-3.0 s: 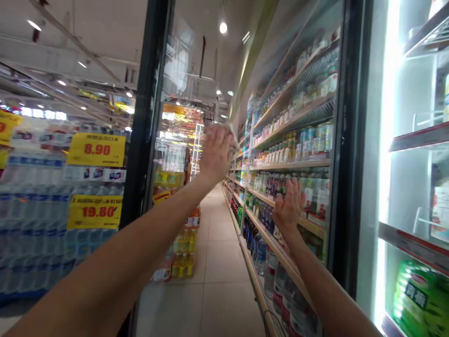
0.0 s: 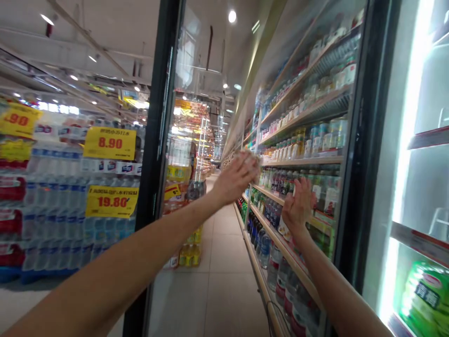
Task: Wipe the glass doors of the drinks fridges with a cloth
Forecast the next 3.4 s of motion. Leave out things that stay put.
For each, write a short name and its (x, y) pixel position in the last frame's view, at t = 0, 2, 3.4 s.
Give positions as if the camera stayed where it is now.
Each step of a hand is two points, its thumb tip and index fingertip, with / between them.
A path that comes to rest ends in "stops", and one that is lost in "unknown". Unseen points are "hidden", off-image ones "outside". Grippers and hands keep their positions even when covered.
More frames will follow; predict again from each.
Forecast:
crumpled pale patterned cloth: (248, 166) (207, 163) (231, 240)
left hand: (247, 181)/(258, 171) (215, 187)/(229, 176) (218, 249)/(233, 248)

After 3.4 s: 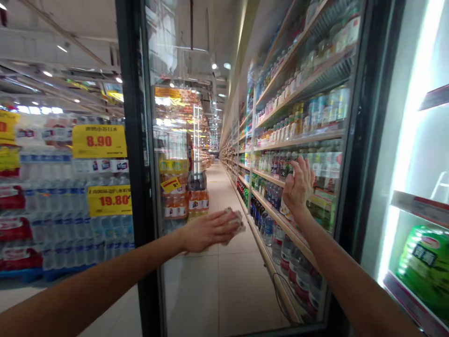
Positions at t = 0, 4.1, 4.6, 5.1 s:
crumpled pale patterned cloth: (232, 224) (249, 222) (285, 226) (287, 215)
right hand: (290, 176)/(290, 162) (260, 229)/(252, 215) (270, 238)/(272, 223) (268, 232)/(279, 217)

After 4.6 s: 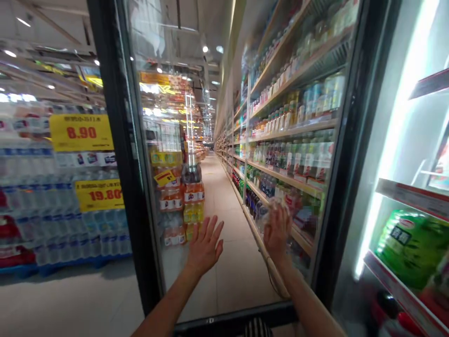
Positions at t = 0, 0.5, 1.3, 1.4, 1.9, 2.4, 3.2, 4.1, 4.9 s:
crumpled pale patterned cloth: (279, 214) (281, 204) (264, 213) (238, 221) (236, 213) (274, 201) (250, 208) (253, 206) (290, 172)
left hand: (220, 239)/(223, 223) (210, 237)/(203, 242) (209, 246)/(209, 226) (209, 245)/(209, 225) (201, 237)/(202, 219) (199, 233)/(199, 215) (203, 233)/(201, 214) (204, 232)/(204, 212) (200, 217)/(197, 195)
right hand: (264, 226)/(266, 212) (262, 221)/(273, 207) (253, 229)/(258, 214) (241, 232)/(240, 217) (235, 225)/(232, 210) (257, 217)/(261, 201) (249, 220)/(248, 204) (257, 218)/(256, 202) (273, 187)/(282, 172)

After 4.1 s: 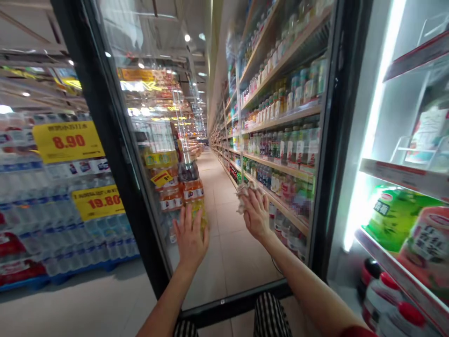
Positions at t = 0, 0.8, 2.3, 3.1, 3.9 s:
crumpled pale patterned cloth: (248, 197) (279, 160) (231, 162) (237, 153) (207, 203)
left hand: (204, 225)/(201, 207) (198, 211)/(193, 192) (189, 205)/(181, 186) (183, 204)/(178, 184) (206, 214)/(210, 199)
right hand: (252, 207)/(249, 192) (265, 177)/(272, 161) (233, 178)/(230, 161) (231, 173)/(235, 154) (248, 183)/(252, 168)

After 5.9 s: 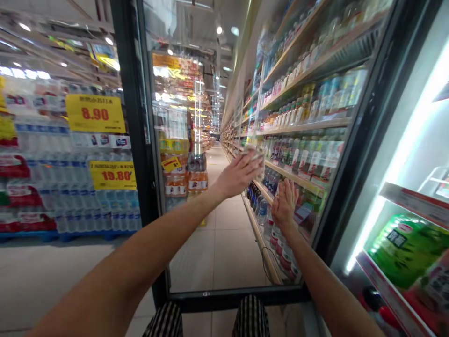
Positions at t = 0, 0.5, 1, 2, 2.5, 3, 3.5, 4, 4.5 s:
crumpled pale patterned cloth: (253, 162) (237, 199) (199, 176) (244, 186) (253, 186) (259, 165) (249, 177) (314, 173) (250, 201)
left hand: (250, 181)/(262, 172) (227, 200)/(241, 195) (200, 196)/(212, 187) (237, 194)/(251, 188) (246, 193)/(261, 188) (254, 183)/(267, 174) (238, 188)/(247, 170) (226, 182)/(230, 166) (243, 202)/(243, 193)
right hand: (276, 198)/(281, 184) (275, 199)/(280, 184) (274, 199)/(280, 184) (274, 199)/(279, 184) (274, 199)/(280, 184) (275, 200)/(281, 185) (245, 188)/(253, 170) (298, 171)/(306, 155) (259, 188)/(255, 190)

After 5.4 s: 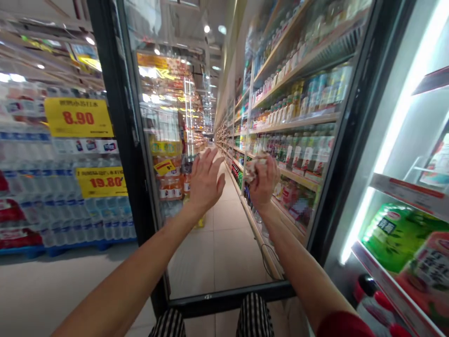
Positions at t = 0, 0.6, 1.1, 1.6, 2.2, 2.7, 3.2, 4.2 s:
crumpled pale patterned cloth: (257, 168) (267, 168) (297, 165) (287, 181) (296, 199) (268, 201) (252, 214) (253, 175)
left hand: (222, 176)/(224, 159) (222, 185)/(226, 168) (222, 186)/(226, 168) (221, 191)/(226, 174) (214, 214)/(219, 198) (217, 218)/(222, 202) (218, 218)/(222, 203) (196, 187)/(194, 167)
right hand: (253, 177)/(251, 165) (267, 177)/(268, 161) (293, 172)/(296, 160) (275, 189)/(277, 176) (283, 201)/(292, 188) (261, 212)/(264, 200) (254, 226)/(252, 214) (259, 180)/(254, 166)

